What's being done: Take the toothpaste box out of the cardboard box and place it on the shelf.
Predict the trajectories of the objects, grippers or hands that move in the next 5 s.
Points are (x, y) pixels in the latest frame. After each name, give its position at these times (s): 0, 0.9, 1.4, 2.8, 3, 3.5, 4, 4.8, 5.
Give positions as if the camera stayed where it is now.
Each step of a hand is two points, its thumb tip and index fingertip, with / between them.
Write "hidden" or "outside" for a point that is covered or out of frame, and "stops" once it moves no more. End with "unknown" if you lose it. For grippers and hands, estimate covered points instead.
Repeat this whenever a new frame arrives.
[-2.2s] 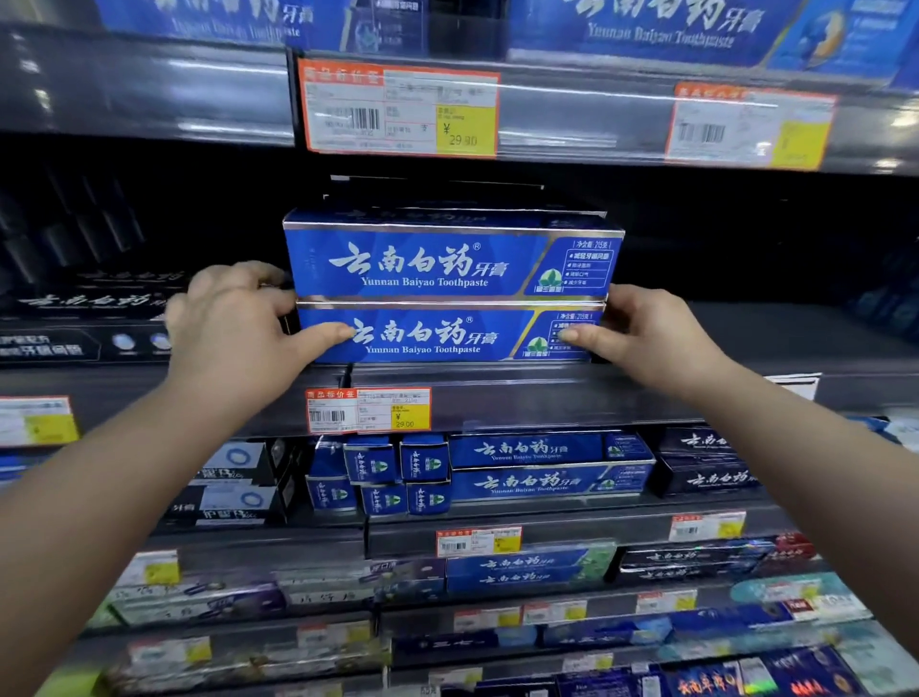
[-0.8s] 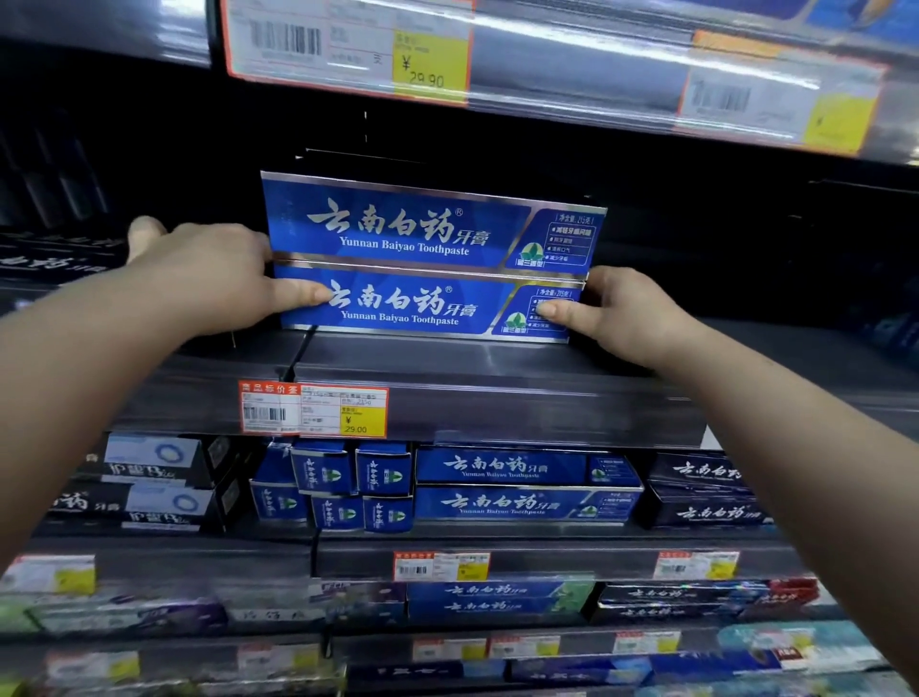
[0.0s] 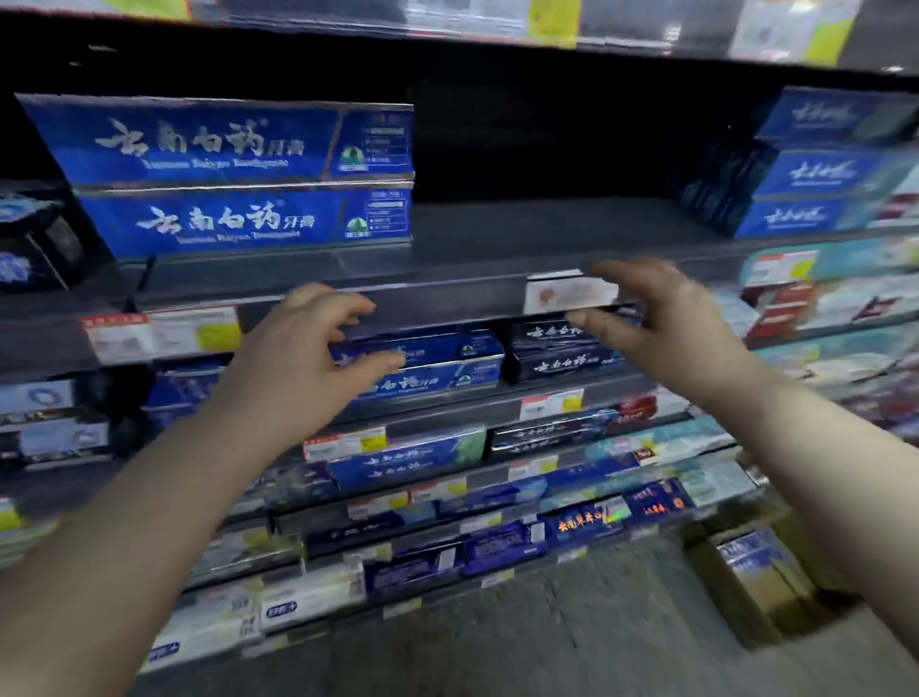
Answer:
blue Yunnan Baiyao toothpaste box: hidden (755, 564) (755, 564) (755, 564) (755, 564) (757, 571) (839, 575) (853, 535) (900, 510)
blue Yunnan Baiyao toothpaste box: hidden (742, 547) (742, 547) (742, 547) (742, 547) (742, 547) (744, 549) (773, 568) (817, 558)
left hand: (408, 360)/(378, 306) outside outside (801, 578)/(770, 553) (783, 582)/(754, 555) (767, 582)/(742, 557) (758, 559)/(738, 544) (791, 581)/(765, 562) (846, 576)/(814, 555)
right hand: (568, 316)/(577, 263) outside outside (811, 556)/(788, 538) (789, 566)/(765, 547) (785, 579)/(764, 554) (869, 585)/(850, 563) (894, 564)/(881, 538) outside

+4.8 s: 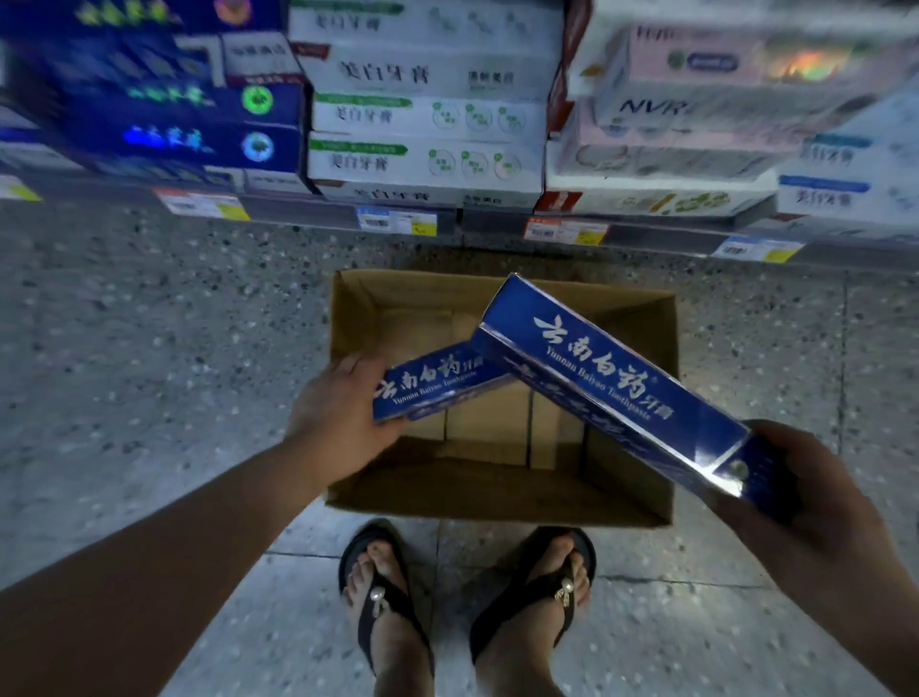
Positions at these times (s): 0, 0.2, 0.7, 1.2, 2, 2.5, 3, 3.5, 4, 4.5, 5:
blue Yunnan Baiyao toothpaste box: (629, 391) (790, 384) hidden hidden hidden hidden hidden hidden hidden hidden hidden
blue Yunnan Baiyao toothpaste box: (457, 377) (428, 398) hidden hidden hidden hidden hidden hidden hidden hidden hidden
left hand: (410, 413)/(392, 356) (327, 495)/(297, 388) unknown
right hand: (696, 503)/(720, 436) (903, 590)/outside unknown

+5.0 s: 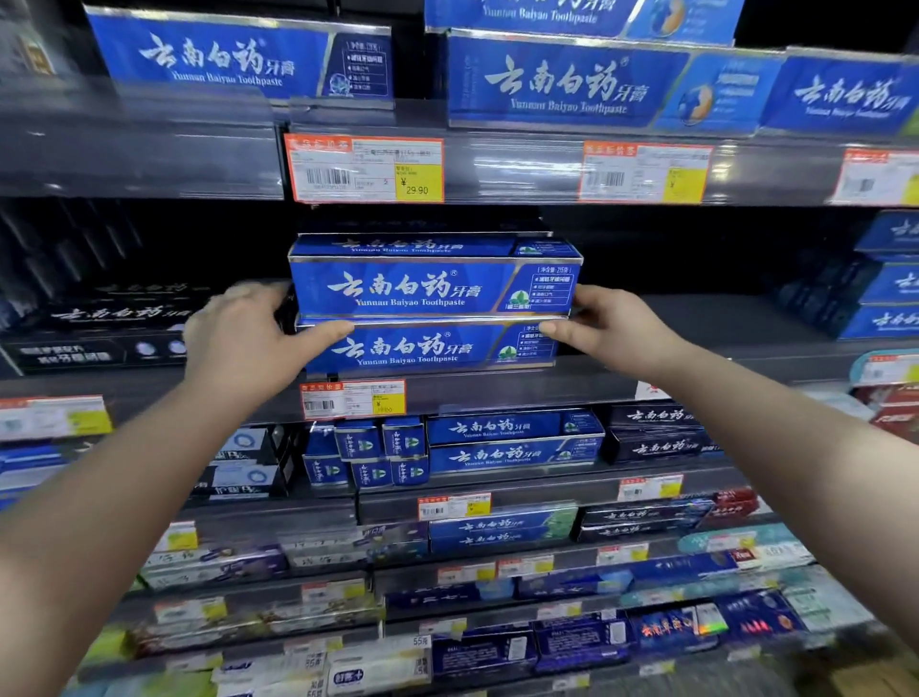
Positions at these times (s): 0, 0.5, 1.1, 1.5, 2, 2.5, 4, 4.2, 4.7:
blue Yunnan Baiyao toothpaste box: (431, 346) (426, 340) (424, 341) (426, 345) (429, 346) (432, 346) (410, 338) (410, 338) hidden
blue Yunnan Baiyao toothpaste box: (435, 279) (436, 275) (437, 277) (440, 279) (429, 281) (432, 283) (399, 269) (399, 269) hidden
left hand: (354, 321)/(299, 294) (351, 315)/(313, 310) (328, 307)/(315, 317) (336, 313)/(306, 307) (371, 331)/(329, 307) (361, 328)/(322, 294) (554, 508)/(515, 450) (709, 585)/(650, 510) outside
right hand: (540, 324)/(532, 302) (537, 309)/(527, 296) (533, 309)/(522, 301) (533, 319)/(523, 307) (512, 339)/(517, 304) (520, 338)/(526, 312) (681, 497)/(681, 426) (851, 646)/(836, 556) outside

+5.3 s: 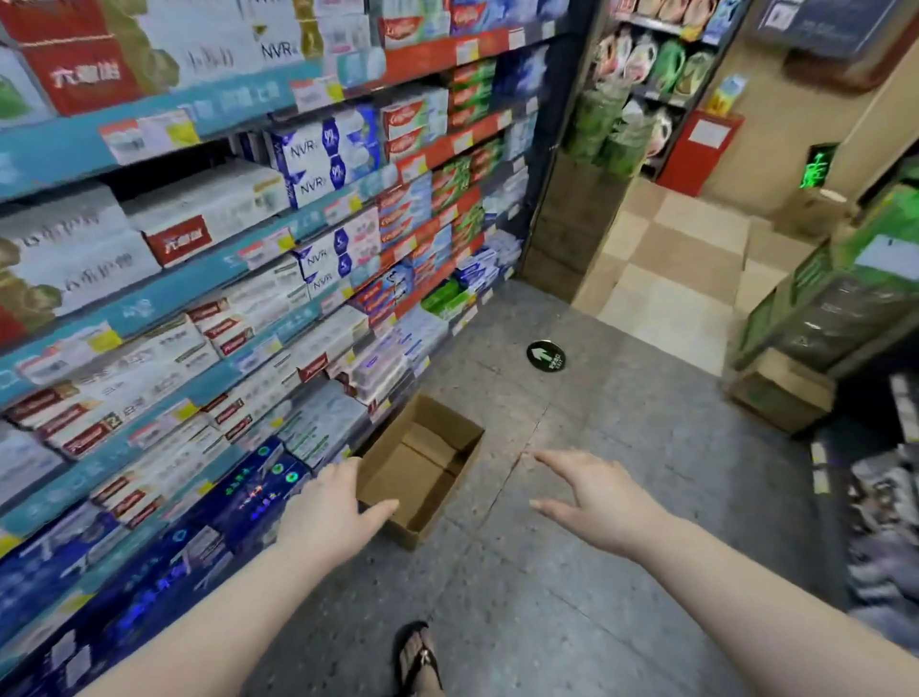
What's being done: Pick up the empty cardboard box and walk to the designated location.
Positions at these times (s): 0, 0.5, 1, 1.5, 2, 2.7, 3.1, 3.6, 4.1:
open brown cardboard box: (415, 469) (415, 469) (415, 469) (415, 469) (419, 468) (434, 448) (454, 392) (536, 287) (704, 239)
left hand: (400, 495)/(355, 452) (432, 376)/(398, 367) (425, 398)/(401, 411) (402, 477)/(374, 488) (402, 505)/(367, 513) (410, 471)/(381, 486) (416, 403)/(382, 418) (489, 264)/(441, 278) (664, 203)/(620, 206)
right hand: (527, 495)/(528, 443) (528, 344)/(521, 324) (489, 335)/(477, 329) (453, 406)/(446, 399) (454, 422)/(451, 414) (460, 404)/(464, 388) (489, 343)/(495, 328) (594, 251)/(609, 245) (769, 215)/(783, 217)

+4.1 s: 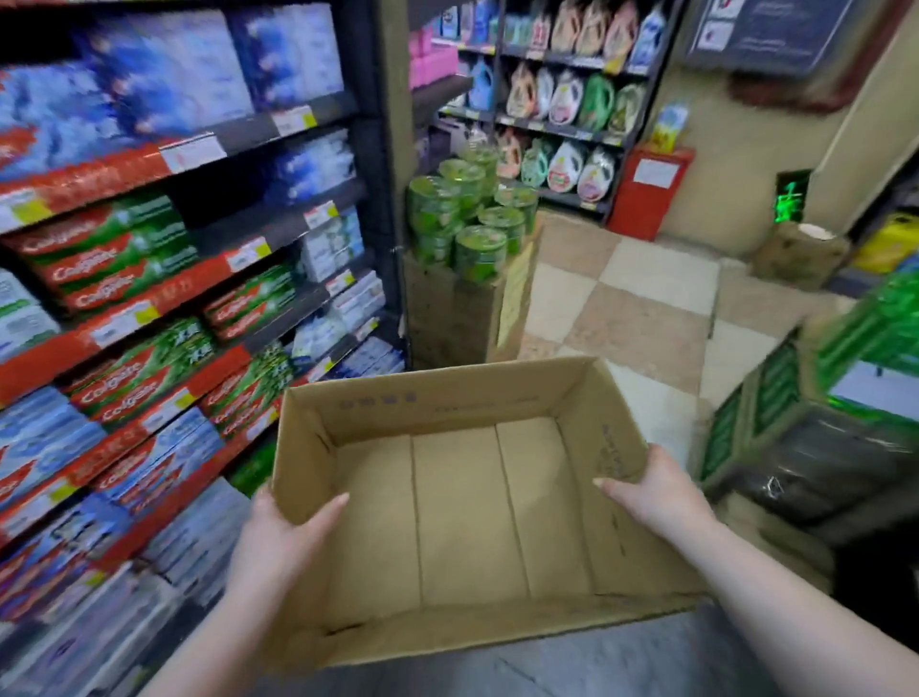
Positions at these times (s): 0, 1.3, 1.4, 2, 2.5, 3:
open brown cardboard box: (481, 514) (718, 238) (719, 229) (671, 198) (627, 208) (593, 271)
left hand: (348, 493)/(285, 485) (656, 229)/(605, 220) (659, 223)/(609, 216) (627, 202)/(589, 200) (604, 220)/(573, 227) (587, 285)/(566, 297)
right hand: (593, 476)/(635, 460) (781, 225)/(800, 225) (776, 214)/(791, 213) (707, 182)/(719, 179) (649, 191)/(649, 189) (602, 253)/(597, 250)

